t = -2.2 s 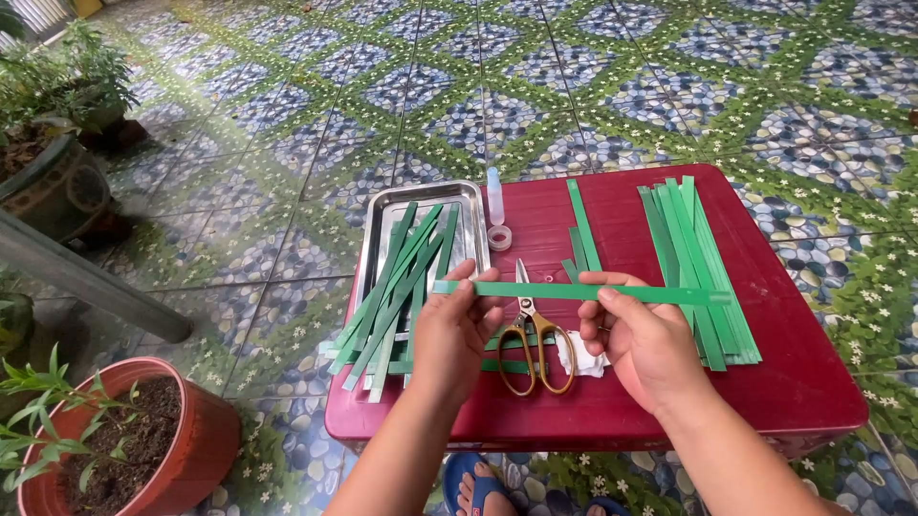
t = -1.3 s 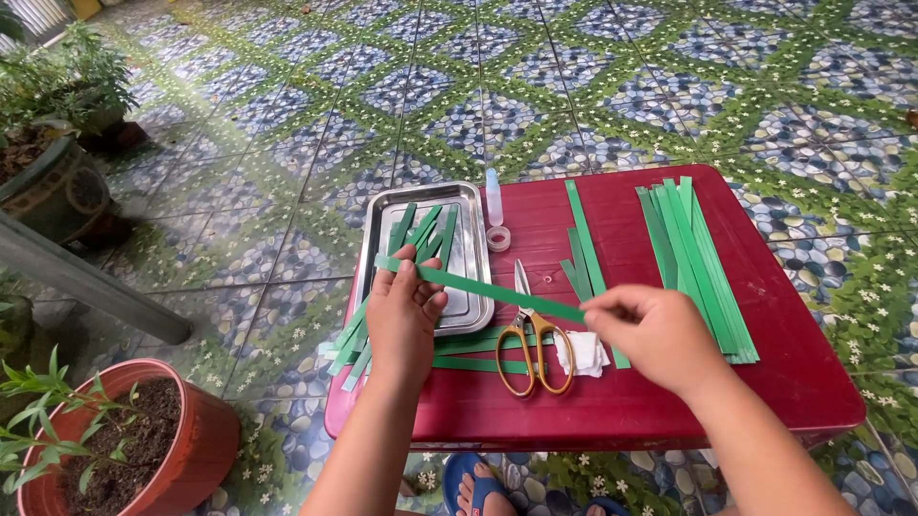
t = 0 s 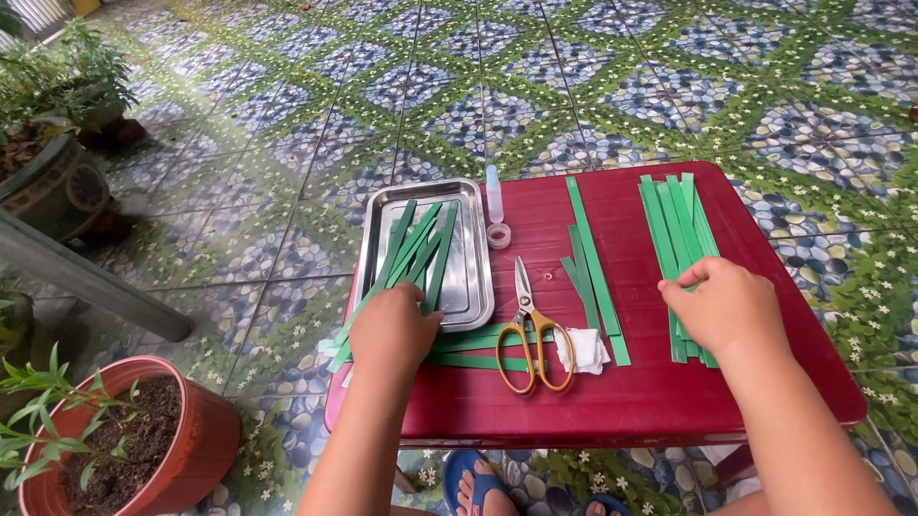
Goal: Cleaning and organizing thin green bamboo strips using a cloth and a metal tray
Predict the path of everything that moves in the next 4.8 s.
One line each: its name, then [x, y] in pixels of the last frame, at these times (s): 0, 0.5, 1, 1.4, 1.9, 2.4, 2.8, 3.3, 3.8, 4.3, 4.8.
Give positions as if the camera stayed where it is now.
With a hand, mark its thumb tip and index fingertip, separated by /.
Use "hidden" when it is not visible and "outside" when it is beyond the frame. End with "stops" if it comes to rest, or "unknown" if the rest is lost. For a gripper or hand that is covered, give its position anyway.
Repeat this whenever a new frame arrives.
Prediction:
dark green bamboo strip: [438, 272] [440, 265] [645, 284] [567, 233] [563, 264] [577, 256] [574, 256] [637, 276] [607, 292] [633, 285] [612, 287]
small white cloth: [581, 351] [581, 351] [581, 351] [581, 351] [579, 348] [580, 350] [592, 320] [577, 311] [635, 276] [584, 301] [660, 267]
left hand: [435, 317]/[418, 303] [418, 308]/[415, 303] [535, 328]/[537, 325] [498, 304]/[501, 296] [553, 350]/[519, 328] [543, 354]/[517, 339] [537, 351]/[510, 333] [551, 327]/[549, 337] [510, 319]/[511, 327] [539, 323]/[541, 335] [517, 313]/[501, 338]
right hand: [664, 280]/[680, 297] [637, 290]/[638, 288] [561, 304]/[554, 307] [567, 331]/[575, 318] [584, 367]/[579, 333] [584, 349]/[585, 337] [594, 317]/[597, 308] [574, 326]/[562, 296] [637, 267]/[624, 259] [585, 294]/[571, 286] [662, 256]/[651, 247]

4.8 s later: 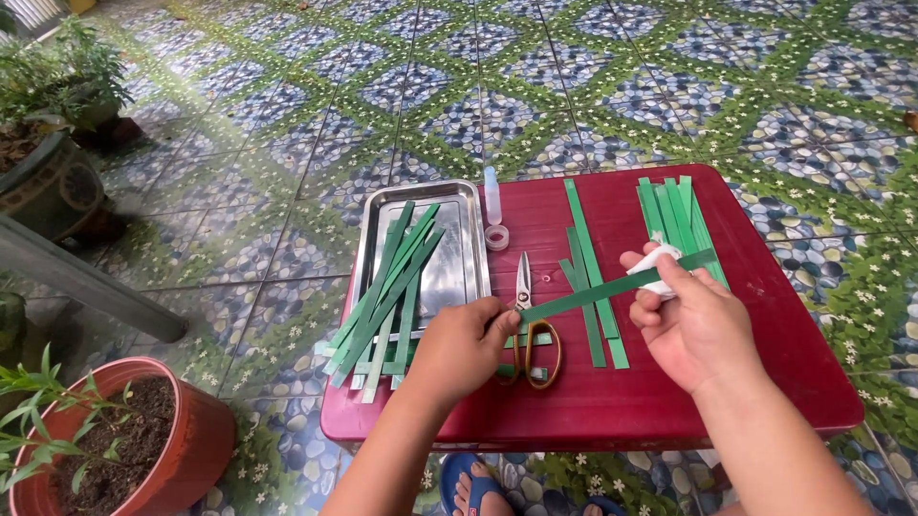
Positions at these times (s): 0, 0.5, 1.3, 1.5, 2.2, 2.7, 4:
dark green bamboo strip: [608, 290] [635, 283] [619, 283] [619, 284] [620, 284] [643, 289] [519, 386]
small white cloth: [657, 269] [567, 314] [646, 269] [647, 271] [665, 266] [581, 304] [537, 388]
left hand: [513, 315]/[497, 341] [548, 334]/[541, 336] [506, 317]/[509, 329] [510, 313]/[506, 330] [509, 315]/[510, 329] [535, 325]/[532, 330] [513, 287]/[500, 313]
right hand: [658, 258]/[647, 249] [559, 307]/[551, 296] [656, 258]/[640, 254] [651, 261]/[637, 255] [675, 251]/[662, 247] [579, 294]/[567, 286] [520, 387]/[504, 381]

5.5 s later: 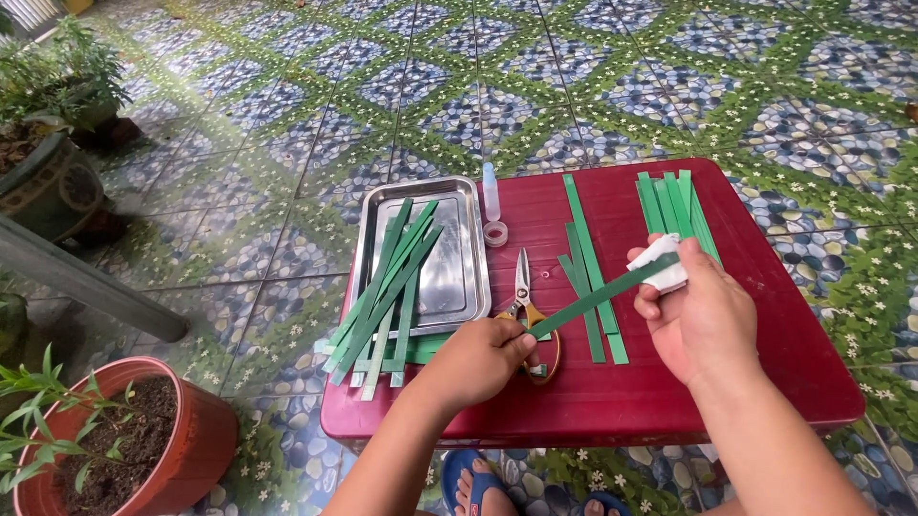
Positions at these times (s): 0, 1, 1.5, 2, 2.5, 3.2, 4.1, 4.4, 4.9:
dark green bamboo strip: [598, 297] [600, 293] [615, 289] [600, 294] [604, 293] [600, 287] [625, 286] [510, 209] [490, 289]
small white cloth: [660, 264] [629, 264] [558, 307] [634, 266] [605, 277] [576, 301] [569, 371] stops
left hand: [529, 341]/[532, 368] [533, 340]/[534, 369] [535, 331]/[538, 348] [526, 332]/[528, 338] [532, 334]/[534, 345] [531, 329]/[527, 343] [535, 325]/[539, 340] [514, 293]/[520, 297] [475, 274]/[489, 278]
right hand: [689, 241]/[658, 243] [645, 255]/[649, 278] [550, 298]/[554, 317] [652, 248]/[656, 274] [612, 272]/[621, 294] [559, 312]/[570, 320] [582, 296]/[572, 297] [573, 307]/[564, 291] [591, 300]/[579, 294]

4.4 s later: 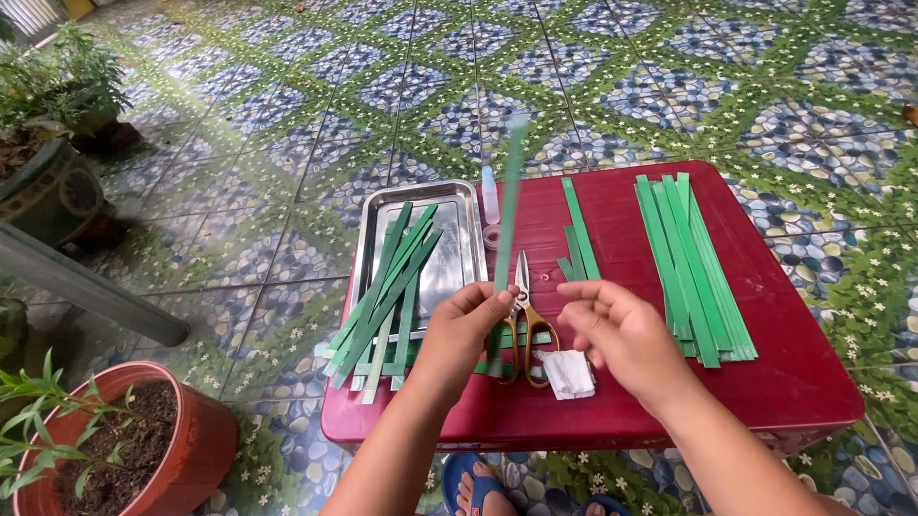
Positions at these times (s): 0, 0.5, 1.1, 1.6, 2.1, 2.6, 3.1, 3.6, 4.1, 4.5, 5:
dark green bamboo strip: [509, 212] [490, 291] [600, 298] [629, 292] [599, 271] [605, 304] [617, 316] [605, 314] [585, 318] [574, 320] [563, 319]
left hand: [513, 295]/[519, 299] [475, 276]/[488, 281] [488, 281]/[490, 275] [519, 307]/[507, 298] [504, 299]/[497, 294] [527, 307]/[511, 296] [545, 327]/[535, 313] [551, 322]/[542, 313] [552, 323]/[553, 316] [551, 321]/[552, 315] [560, 326]/[557, 318]
right hand: [572, 309]/[563, 293] [590, 302]/[578, 296] [594, 290]/[578, 284] [584, 292]/[566, 289] [599, 301]/[598, 303] [575, 304]/[574, 301] [558, 322]/[567, 316] [561, 316]/[575, 310] [557, 322]/[568, 314] [560, 321]/[570, 316] [558, 324]/[569, 323]

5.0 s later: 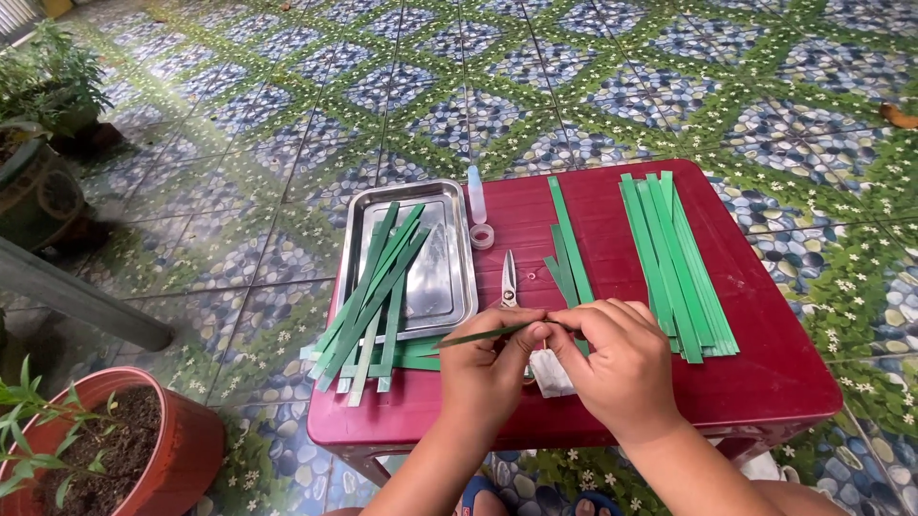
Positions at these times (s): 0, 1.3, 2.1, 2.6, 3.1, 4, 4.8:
dark green bamboo strip: [548, 320] [508, 325] [509, 323] [494, 331] [498, 319] [490, 296] [484, 302]
left hand: [545, 327]/[543, 319] [532, 323]/[533, 320] [530, 320]/[529, 328] [535, 325]/[532, 323] [529, 321]/[527, 316] [490, 299]/[481, 292] [504, 306]/[492, 299]
right hand: [543, 325]/[554, 324] [539, 325]/[549, 322] [538, 326]/[550, 328] [553, 317]/[560, 319] [548, 320]/[555, 320] [583, 310]/[603, 267] [555, 310]/[566, 285]

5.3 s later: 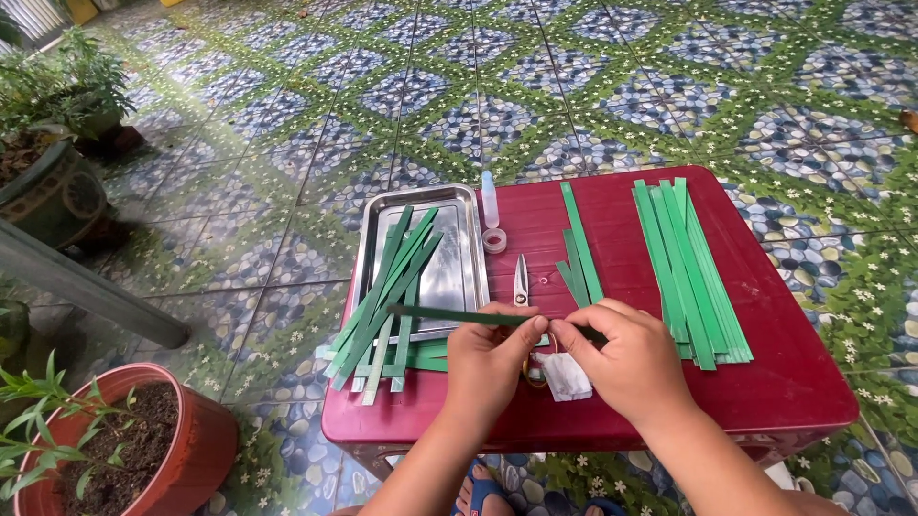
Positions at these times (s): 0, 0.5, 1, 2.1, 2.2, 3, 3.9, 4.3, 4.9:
dark green bamboo strip: [503, 320] [499, 314] [496, 319] [497, 306] [497, 305] [497, 306] [500, 311] [501, 309] [501, 296]
left hand: [544, 320]/[537, 313] [533, 317]/[529, 312] [531, 314]/[527, 309] [510, 307]/[495, 295] [509, 306]/[493, 295] [507, 307]/[492, 287] [504, 312]/[494, 299] [507, 309]/[498, 293] [489, 291]/[487, 284]
right hand: [558, 324]/[562, 331] [553, 329]/[553, 329] [556, 324]/[563, 324] [578, 308]/[581, 299] [578, 307]/[583, 296] [586, 310]/[599, 289] [578, 316]/[608, 270] [588, 309]/[600, 281] [597, 298]/[594, 284]

